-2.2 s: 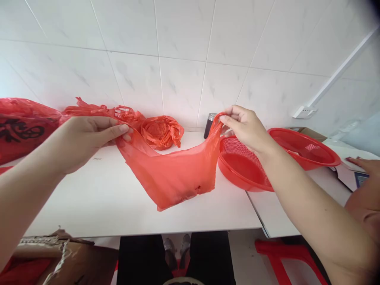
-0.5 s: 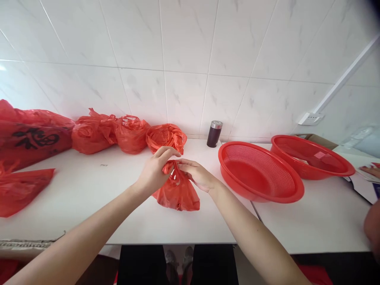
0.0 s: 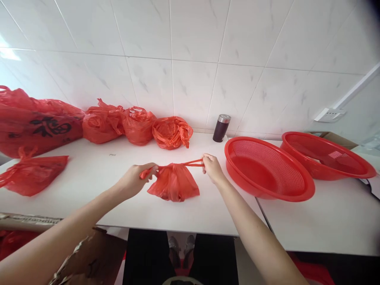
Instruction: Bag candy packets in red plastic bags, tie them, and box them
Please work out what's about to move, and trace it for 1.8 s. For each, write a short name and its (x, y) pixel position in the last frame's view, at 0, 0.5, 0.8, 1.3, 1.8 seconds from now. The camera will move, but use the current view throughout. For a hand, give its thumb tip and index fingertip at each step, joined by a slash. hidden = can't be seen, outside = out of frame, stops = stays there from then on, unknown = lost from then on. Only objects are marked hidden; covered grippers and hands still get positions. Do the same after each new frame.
left hand: (158, 172)/(161, 177) (164, 160)/(166, 166) (172, 163)/(173, 167) (167, 168)/(168, 170) (157, 165)/(155, 170)
right hand: (203, 163)/(201, 166) (186, 165)/(189, 162) (180, 177)/(180, 171) (188, 175)/(185, 174) (186, 178)/(185, 177)

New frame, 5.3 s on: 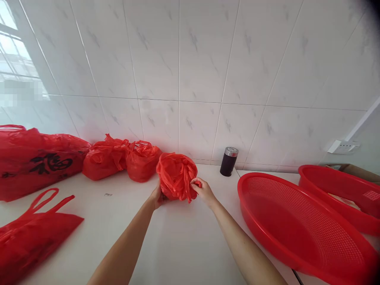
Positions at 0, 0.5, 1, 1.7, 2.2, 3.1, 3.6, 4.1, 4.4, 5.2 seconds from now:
red plastic bag with handles: hidden hidden hidden (208, 212) (200, 241) (214, 263) (198, 262) (202, 264) (199, 268) (214, 274)
open red bag of spare bags: (176, 177) (182, 173) (181, 171) (179, 167) stops
red plastic colander basket: (344, 196) (344, 196) (344, 196) (344, 196) (344, 196) (344, 196) (344, 196) (344, 196) (344, 196) (299, 201)
left hand: (163, 177)/(172, 182) (167, 176)/(167, 175) unknown
right hand: (192, 184)/(190, 183) (213, 181)/(213, 181) (218, 180)/(216, 171) (228, 211)/(217, 201) (258, 219)/(253, 214) outside/(227, 281) (233, 270)/(231, 263) outside/(211, 264) outside/(223, 271) (265, 216)/(259, 192)

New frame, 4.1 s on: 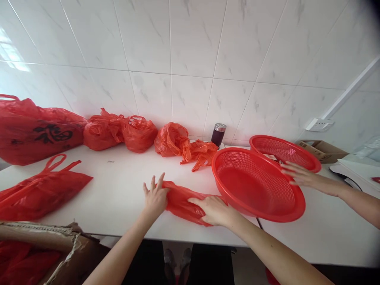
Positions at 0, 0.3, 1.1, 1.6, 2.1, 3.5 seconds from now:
red plastic bag with handles: (187, 203) (185, 205) (195, 207) (196, 209) (194, 208) (194, 201)
red plastic colander basket: (284, 154) (284, 154) (260, 156) (241, 160) stops
handful of candy packets: hidden hidden hidden (234, 174) (235, 178) (194, 195)
left hand: (162, 196)/(169, 192) (147, 204)/(161, 196) (166, 212)/(172, 208) (168, 203)/(172, 194) (163, 205)/(167, 200) (173, 198)/(170, 186)
right hand: (205, 216)/(192, 201) (197, 208)/(200, 203) (235, 171)/(235, 155) (225, 168)/(222, 157) (222, 173)/(220, 167) (215, 182)/(208, 181)

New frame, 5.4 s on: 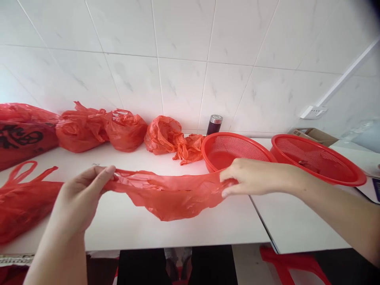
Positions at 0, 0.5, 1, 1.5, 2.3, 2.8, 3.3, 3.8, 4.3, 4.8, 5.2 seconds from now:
red plastic bag with handles: (172, 194) (168, 188) (169, 184) (156, 195) (161, 203) (159, 202) (159, 205) (165, 195) (166, 195) (167, 198) (165, 203)
left hand: (114, 168)/(114, 175) (100, 136)/(113, 133) (182, 149)/(181, 152) (170, 154)/(169, 170) (147, 172)/(154, 168) (140, 187)/(149, 183) (140, 196)/(146, 195) (146, 182)/(149, 188) (145, 190)/(148, 189) (140, 194)/(144, 194) (130, 186)/(132, 182)

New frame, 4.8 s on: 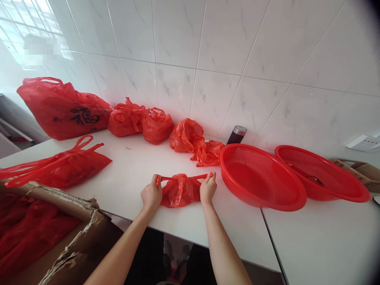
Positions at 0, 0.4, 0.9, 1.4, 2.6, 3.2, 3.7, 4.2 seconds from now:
red plastic bag with handles: (180, 191) (178, 194) (160, 165) (88, 174) (100, 171) stops
red plastic bag with handles: hidden hidden hidden hidden (209, 153) (204, 175) (199, 193) (214, 215)
crumpled empty red plastic bag: hidden hidden hidden hidden hidden hidden (236, 181) (257, 200)
left hand: (158, 181)/(161, 182) (154, 170)/(155, 168) (159, 155)/(158, 156) (107, 153)/(102, 147) (199, 162)/(204, 158) (196, 167)/(196, 165) (181, 183)/(188, 179) (199, 226)/(193, 182)
right hand: (210, 174)/(206, 174) (209, 172)/(205, 175) (209, 172)/(209, 174) (203, 174)/(205, 175) (203, 171)/(210, 163) (228, 195)/(219, 195) (270, 193)/(273, 187) (299, 218)/(307, 206)

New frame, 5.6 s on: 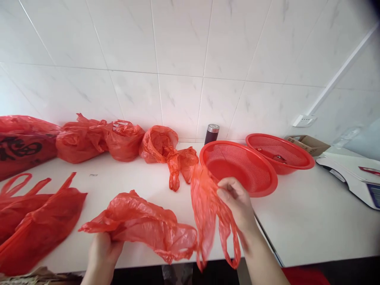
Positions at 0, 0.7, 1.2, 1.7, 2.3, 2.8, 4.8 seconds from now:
red plastic bag with handles: hidden (159, 228) (163, 228) (171, 217) (187, 230) (190, 222) (184, 225)
crumpled empty red plastic bag: (211, 210) (188, 148) (193, 151) stops
red plastic colander basket: (280, 153) (280, 153) (280, 153) (280, 153) (280, 153) (280, 152) (239, 181)
small wrapped candy packets: (278, 158) (278, 158) (278, 158) (278, 158) (278, 158) (278, 158) (243, 189)
right hand: (217, 190)/(217, 190) (182, 161)/(184, 156) (163, 227)/(153, 228) (200, 217)/(182, 201) (224, 221)/(212, 216) (284, 165)/(292, 165) (251, 206)/(237, 177)

